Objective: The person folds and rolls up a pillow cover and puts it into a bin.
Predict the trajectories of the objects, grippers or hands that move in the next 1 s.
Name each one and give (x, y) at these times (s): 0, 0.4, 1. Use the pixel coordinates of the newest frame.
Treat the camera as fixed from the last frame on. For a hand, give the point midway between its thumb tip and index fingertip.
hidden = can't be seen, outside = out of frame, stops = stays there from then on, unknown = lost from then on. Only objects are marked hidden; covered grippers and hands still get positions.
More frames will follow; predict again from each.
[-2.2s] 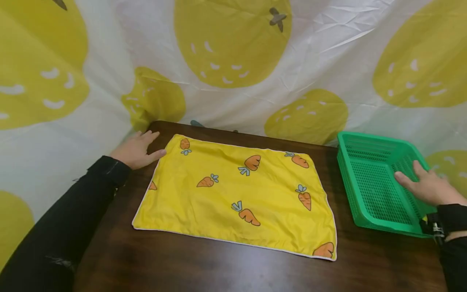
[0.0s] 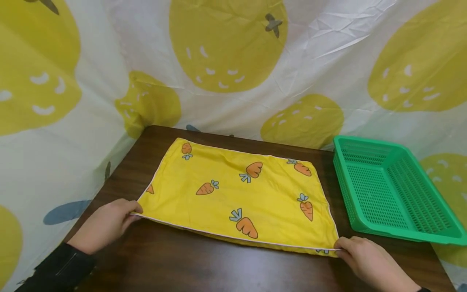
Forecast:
left hand: (145, 212) (135, 200) (133, 173)
right hand: (324, 246) (331, 245) (336, 210)

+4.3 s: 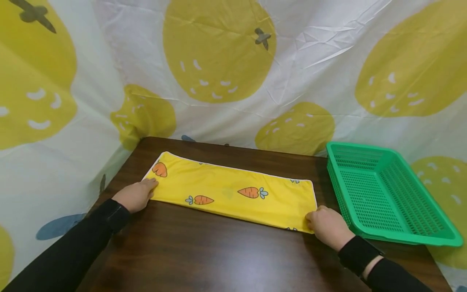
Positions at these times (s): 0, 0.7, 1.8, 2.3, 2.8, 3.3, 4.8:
yellow carrot-print pillow cover: (231, 191) (228, 191) (224, 195) (218, 196) (216, 195) (215, 195) (213, 192)
left hand: (158, 185) (167, 171) (177, 186) (168, 182) (164, 180) (233, 221) (266, 250)
right hand: (301, 219) (291, 233) (279, 223) (274, 229) (272, 226) (275, 215) (274, 223)

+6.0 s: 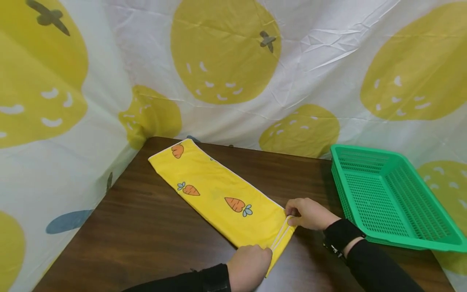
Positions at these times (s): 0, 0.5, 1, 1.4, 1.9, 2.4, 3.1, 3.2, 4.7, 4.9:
left hand: (259, 259) (264, 264) (263, 264) (259, 261) (253, 255) (248, 252) (247, 250) (248, 250) (255, 258) (254, 256)
right hand: (280, 214) (282, 220) (277, 228) (277, 221) (280, 216) (275, 212) stops

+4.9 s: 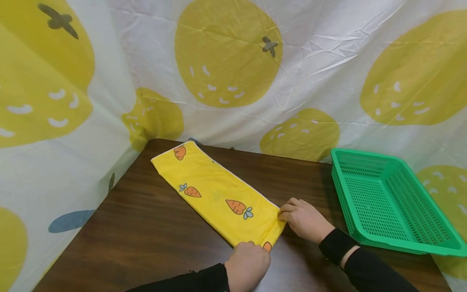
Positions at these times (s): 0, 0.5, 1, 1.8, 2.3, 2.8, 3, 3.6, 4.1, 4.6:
left hand: (255, 258) (255, 258) (254, 261) (249, 253) (241, 246) (246, 248) (247, 244) (244, 243) (238, 247) (236, 255)
right hand: (275, 213) (274, 213) (276, 215) (270, 212) (271, 212) (270, 214) (273, 216) (267, 216) (268, 217) (270, 221)

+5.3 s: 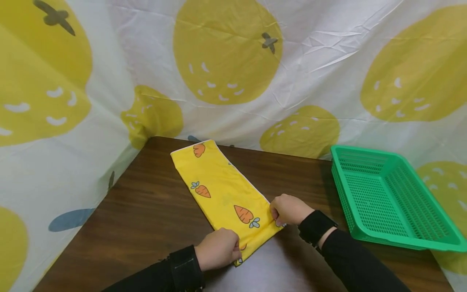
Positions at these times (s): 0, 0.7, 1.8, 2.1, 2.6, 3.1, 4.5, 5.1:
left hand: (235, 248) (241, 256) (232, 245) (234, 240) (229, 241) (229, 241) (237, 245) (236, 242)

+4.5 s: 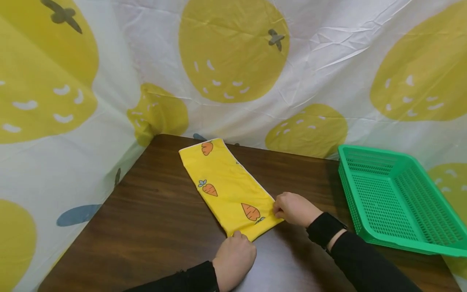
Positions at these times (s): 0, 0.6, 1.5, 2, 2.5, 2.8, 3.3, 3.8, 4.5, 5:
left hand: (240, 244) (240, 241) (233, 238) (236, 237) (234, 232) (236, 236) (239, 242) (236, 236) (240, 233) (232, 230)

